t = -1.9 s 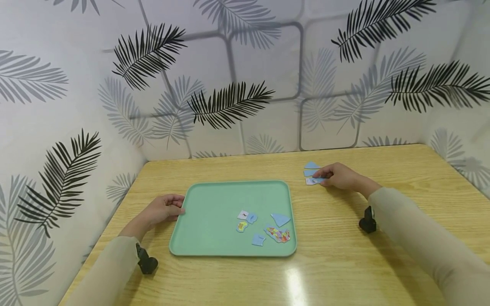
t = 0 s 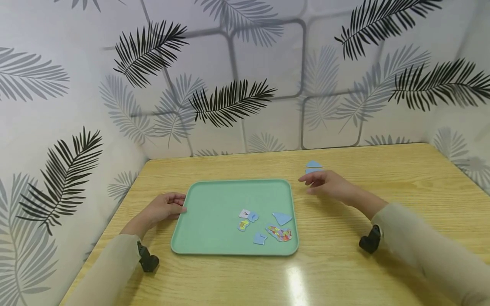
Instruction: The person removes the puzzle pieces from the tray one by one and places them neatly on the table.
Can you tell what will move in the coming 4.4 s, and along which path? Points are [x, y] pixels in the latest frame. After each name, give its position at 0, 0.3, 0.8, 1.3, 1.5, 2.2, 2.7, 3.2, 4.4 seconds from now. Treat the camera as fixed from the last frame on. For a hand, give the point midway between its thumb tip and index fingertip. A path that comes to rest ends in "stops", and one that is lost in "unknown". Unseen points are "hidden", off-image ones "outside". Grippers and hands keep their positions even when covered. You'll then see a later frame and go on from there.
right hand: [300, 183] [294, 189] [286, 200] [281, 207] [280, 209] [277, 213] [277, 213] [277, 214] [276, 208]

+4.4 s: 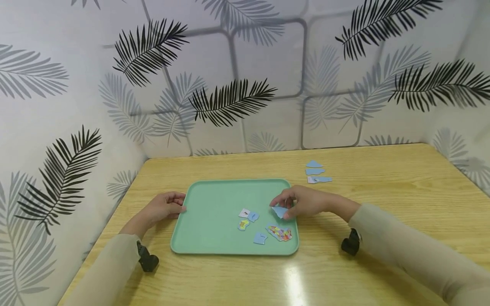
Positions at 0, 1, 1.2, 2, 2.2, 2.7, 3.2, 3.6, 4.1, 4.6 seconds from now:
blue triangular puzzle piece: [280, 212] [307, 199] [312, 196] [321, 192] stops
right hand: [276, 207] [299, 195] [304, 192] [314, 188] stops

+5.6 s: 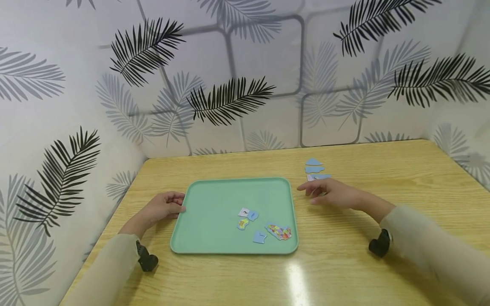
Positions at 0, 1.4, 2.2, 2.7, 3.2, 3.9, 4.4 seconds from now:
right hand: [301, 192] [285, 213] [279, 225] stops

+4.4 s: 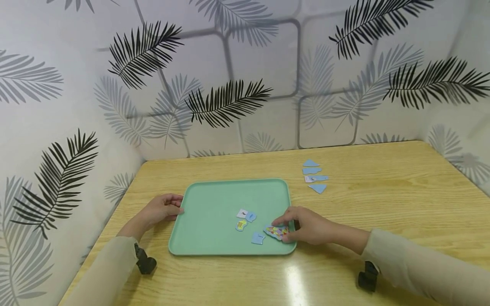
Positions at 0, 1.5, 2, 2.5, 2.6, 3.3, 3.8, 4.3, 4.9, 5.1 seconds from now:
multicolored patterned puzzle piece: [277, 232] [297, 217] [309, 212] [321, 203] [322, 202] stops
right hand: [277, 226] [294, 211] [306, 207] [316, 199] [317, 198] stops

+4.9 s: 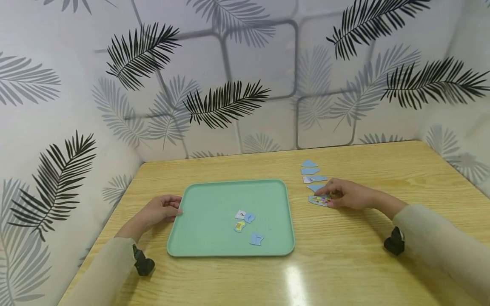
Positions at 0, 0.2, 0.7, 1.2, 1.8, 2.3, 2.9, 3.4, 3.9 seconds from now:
right hand: [316, 196] [316, 196] [317, 195] [317, 192] [303, 194] [289, 201] [270, 213] [259, 226] [256, 232]

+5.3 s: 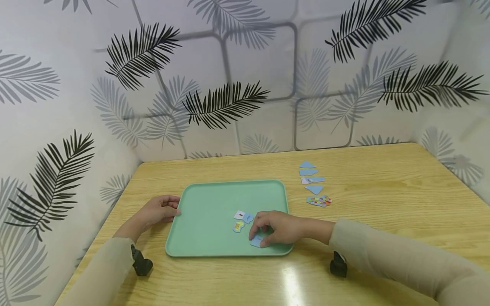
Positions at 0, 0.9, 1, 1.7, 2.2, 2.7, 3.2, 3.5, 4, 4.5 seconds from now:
blue square puzzle piece: [256, 241] [258, 236] [259, 235] [272, 223] [289, 218] [304, 213] [317, 212] [319, 212] stops
right hand: [256, 236] [258, 232] [259, 230] [270, 218] [284, 213] [299, 209] [310, 207] stops

